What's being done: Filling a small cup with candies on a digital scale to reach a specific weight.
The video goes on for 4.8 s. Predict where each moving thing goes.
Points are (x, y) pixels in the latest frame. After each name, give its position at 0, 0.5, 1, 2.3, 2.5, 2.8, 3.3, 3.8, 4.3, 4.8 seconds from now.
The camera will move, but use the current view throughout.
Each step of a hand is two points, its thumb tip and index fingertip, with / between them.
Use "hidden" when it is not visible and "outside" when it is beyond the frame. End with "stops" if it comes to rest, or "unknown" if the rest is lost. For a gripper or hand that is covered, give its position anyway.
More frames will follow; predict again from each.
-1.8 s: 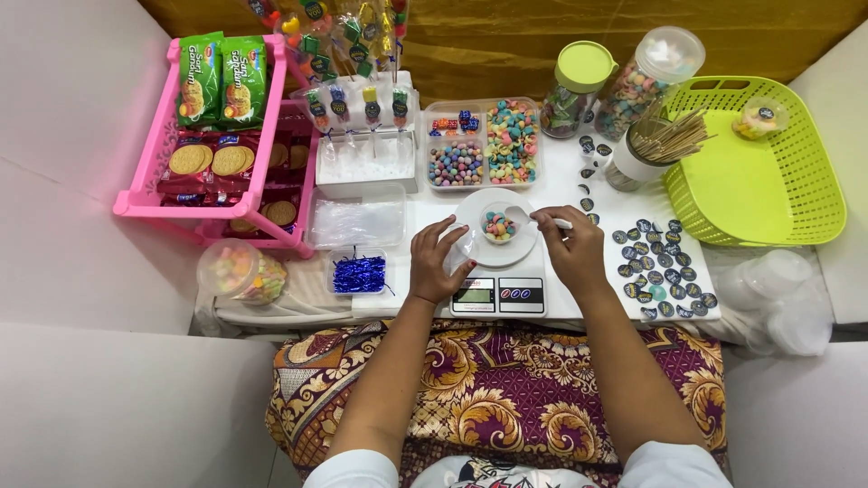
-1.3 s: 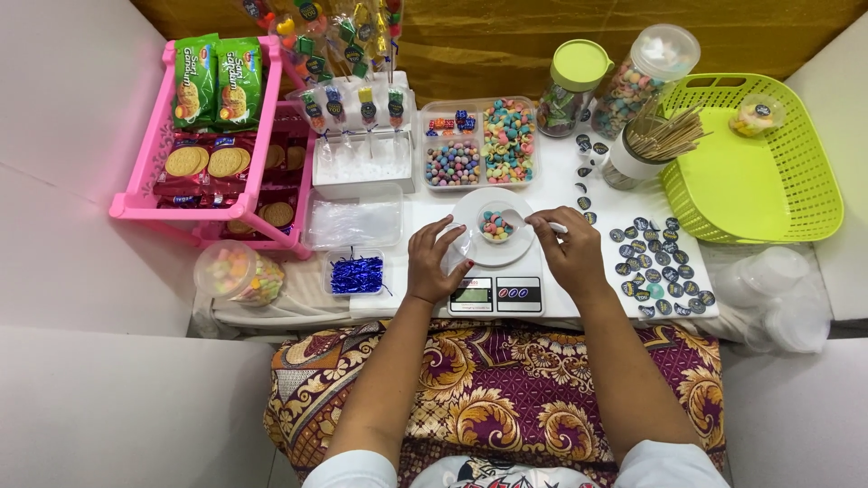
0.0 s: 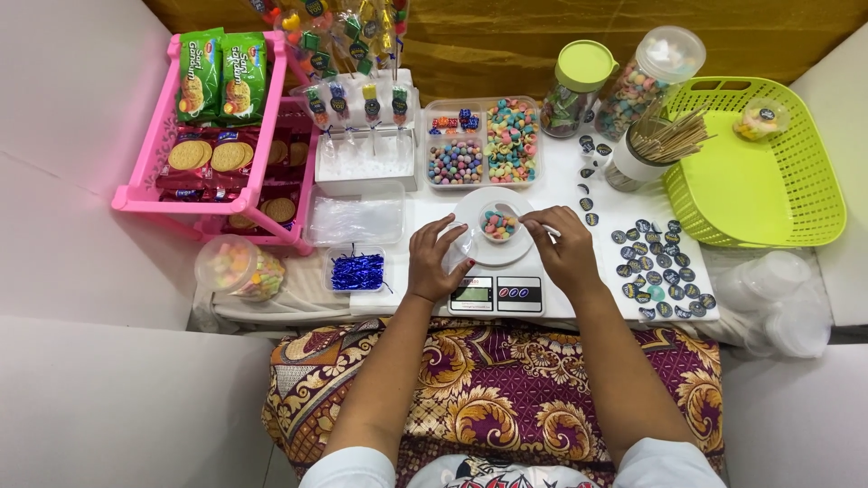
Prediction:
white plastic spoon: (519, 220) (522, 219) (519, 220) (520, 227) (554, 199) (551, 173) (544, 168) stops
right hand: (526, 217)/(520, 220) (527, 217)/(523, 221) (525, 220)/(521, 223) (523, 222)/(522, 229) (572, 193)/(558, 200) (555, 166)/(551, 169) (563, 164)/(548, 164) (568, 171)/(552, 169) (575, 170)/(559, 168) (565, 171)/(550, 168)

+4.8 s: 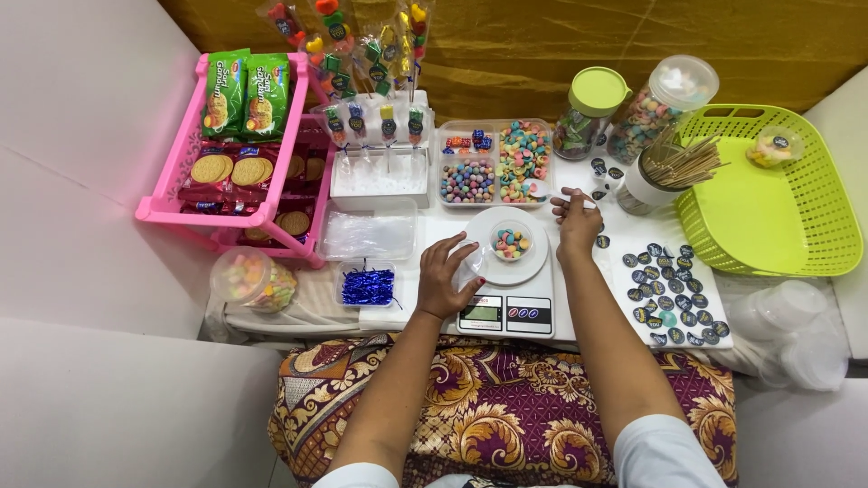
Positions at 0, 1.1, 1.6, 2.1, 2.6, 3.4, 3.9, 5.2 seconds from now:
white plastic spoon: (553, 195) (567, 195) (539, 236) (539, 242) (539, 240) (538, 242) (534, 244) (530, 246)
right hand: (577, 193)/(561, 190) (601, 193)/(582, 192) (547, 235)/(538, 238) (549, 238)/(539, 242) (548, 240)/(537, 243) (541, 241)/(536, 243) (543, 242)/(536, 245) (534, 244)/(531, 247)

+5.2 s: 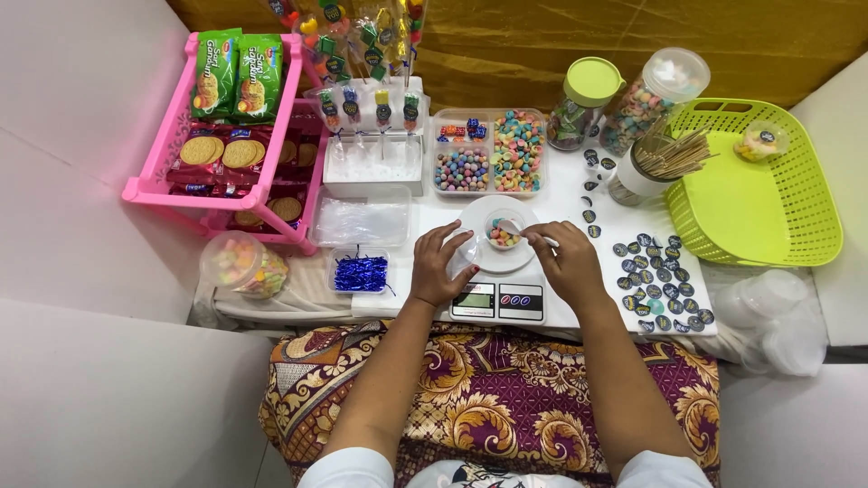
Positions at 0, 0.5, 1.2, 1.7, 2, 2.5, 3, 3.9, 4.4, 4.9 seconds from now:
white plastic spoon: (523, 233) (525, 228) (518, 239) (521, 232) (528, 230) (539, 224) (549, 184) (548, 186) (552, 184) (549, 177)
right hand: (528, 231)/(525, 235) (534, 228)/(526, 231) (520, 237)/(517, 240) (528, 231)/(522, 235) (536, 227)/(529, 233) (556, 218)/(539, 226) (555, 180)/(548, 182) (569, 182)/(555, 182) (580, 186)/(564, 183) (562, 172)/(550, 175)

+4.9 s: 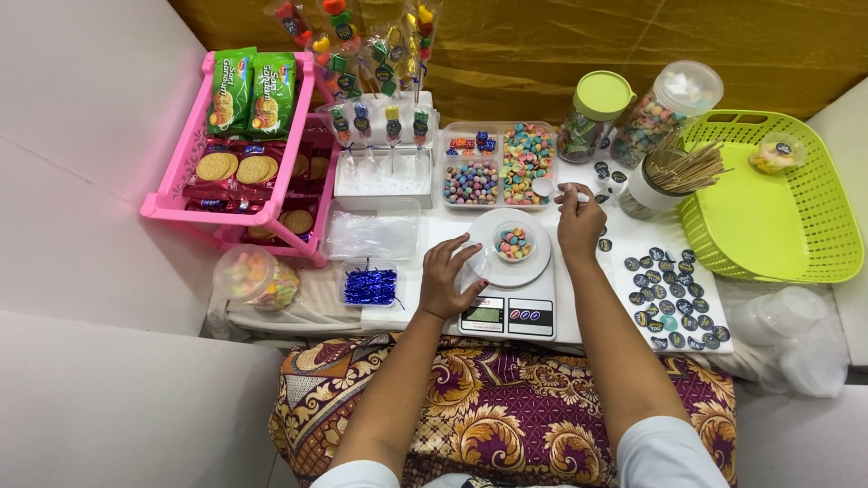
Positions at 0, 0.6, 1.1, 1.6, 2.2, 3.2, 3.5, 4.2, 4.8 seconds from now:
white plastic spoon: (559, 191) (561, 198) (562, 197) (567, 194) (552, 228) (542, 246) (535, 244) (530, 251) (543, 242)
right hand: (572, 186)/(560, 189) (584, 194)/(568, 194) (587, 192)/(572, 193) (596, 195)/(579, 192) (585, 219)/(566, 223) (549, 244)/(545, 247) (540, 245)/(533, 246) (534, 252)/(530, 255) (547, 243)/(543, 245)

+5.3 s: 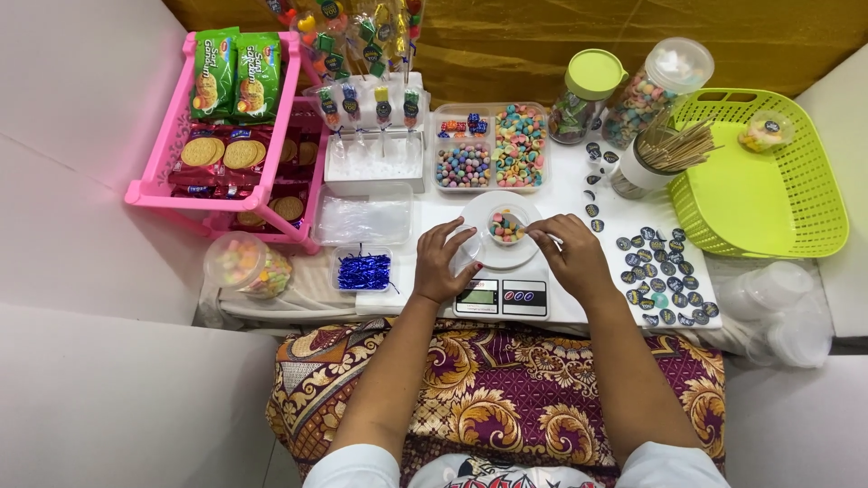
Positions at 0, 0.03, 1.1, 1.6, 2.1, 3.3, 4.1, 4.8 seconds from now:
white plastic spoon: (529, 226) (529, 226) (532, 226) (535, 224) (537, 228) (543, 219) (541, 193) (545, 196)
left hand: (481, 265)/(475, 231) (481, 266)/(475, 231) (480, 265)/(475, 231) (481, 266)/(475, 231) (481, 265)/(475, 231) (481, 267)/(469, 225) (482, 267)/(463, 219) (483, 261)/(441, 215)
right hand: (532, 228)/(529, 232) (534, 228)/(531, 232) (537, 227)/(534, 231) (545, 223)/(537, 227) (545, 224)/(540, 230) (563, 216)/(547, 221) (546, 218)/(549, 193) (524, 240)/(524, 217)

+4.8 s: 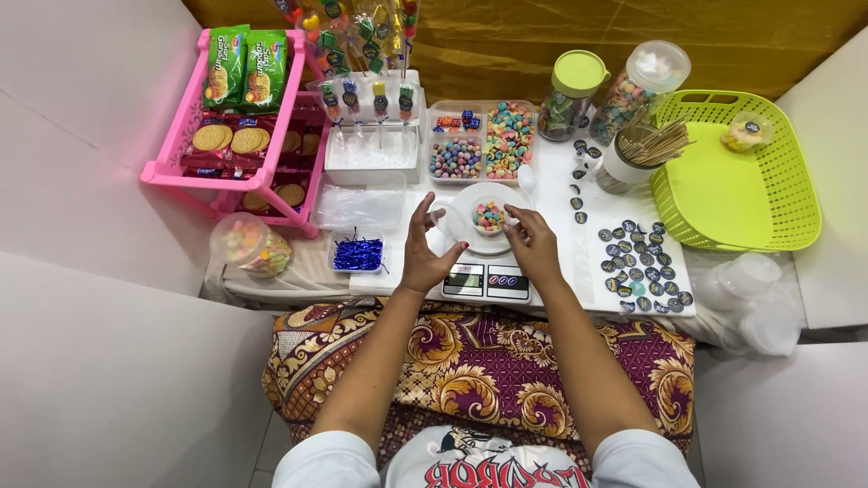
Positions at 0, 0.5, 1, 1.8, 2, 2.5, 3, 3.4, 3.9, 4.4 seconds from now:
small clear plastic cup of candies: (490, 217) (495, 217) (497, 219) (508, 235) (516, 236) (515, 237) (494, 229) (488, 221) stops
small clear plastic lid: (453, 224) (480, 215) (493, 214) (508, 231) (515, 232) (514, 233) (494, 225) (488, 219) stops
left hand: (465, 243)/(426, 198) (490, 225)/(487, 215) (492, 230)/(487, 207) (510, 231)/(496, 211) (507, 222)/(510, 219) (509, 223)/(512, 219) (477, 208)/(483, 217) (472, 199)/(470, 212) (437, 237)/(442, 229) (468, 254)/(451, 227)
right hand: (506, 226)/(506, 204) (521, 218)/(516, 204) (509, 217)/(512, 204) (532, 213)/(512, 217) (530, 210)/(512, 233) (523, 213)/(509, 232) (520, 214)/(520, 208) (531, 231)/(530, 227) (512, 268)/(535, 234) (493, 281)/(525, 231)

